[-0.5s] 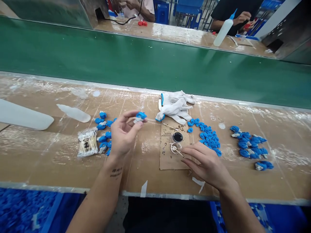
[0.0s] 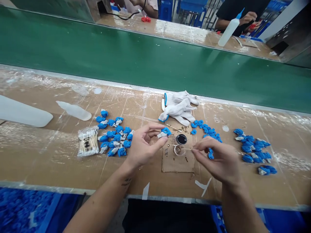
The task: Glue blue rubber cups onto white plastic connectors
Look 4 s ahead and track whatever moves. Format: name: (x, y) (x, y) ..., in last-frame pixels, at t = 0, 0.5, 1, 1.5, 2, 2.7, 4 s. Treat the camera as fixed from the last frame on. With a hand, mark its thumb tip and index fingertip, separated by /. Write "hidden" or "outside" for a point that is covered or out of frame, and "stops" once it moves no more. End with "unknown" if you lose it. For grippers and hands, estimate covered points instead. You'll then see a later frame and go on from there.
white connector with blue top: (164, 133) (170, 141) (171, 142) (169, 140) (167, 138) (175, 143) (181, 151)
cotton swab glue applicator: (187, 149) (183, 141) (183, 142) (196, 155) (181, 153) stops
blue rubber cup: hidden hidden hidden hidden hidden (198, 147) (184, 151)
left hand: (168, 138)/(165, 129) (172, 147)/(173, 138) (172, 147)/(175, 138) (170, 146)/(173, 137) (169, 142)/(171, 134) (178, 149)/(180, 138) (178, 158)/(188, 155)
right hand: (193, 149)/(197, 153) (190, 141)/(199, 147) (189, 144)/(197, 148) (202, 155)/(209, 161) (209, 136)/(206, 133) (197, 147)/(196, 141) (179, 162)/(191, 143)

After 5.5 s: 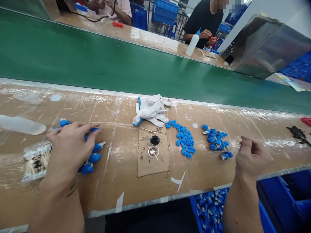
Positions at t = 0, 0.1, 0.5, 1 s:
white connector with blue top: (94, 131) (103, 128) (116, 121) (117, 125)
left hand: (101, 128)/(102, 127) (98, 124)/(103, 121) (112, 130)/(113, 120) (117, 128)/(121, 122)
right hand: (244, 138)/(239, 136) (231, 140)/(225, 137) (159, 162)/(158, 163) (155, 152)/(154, 157)

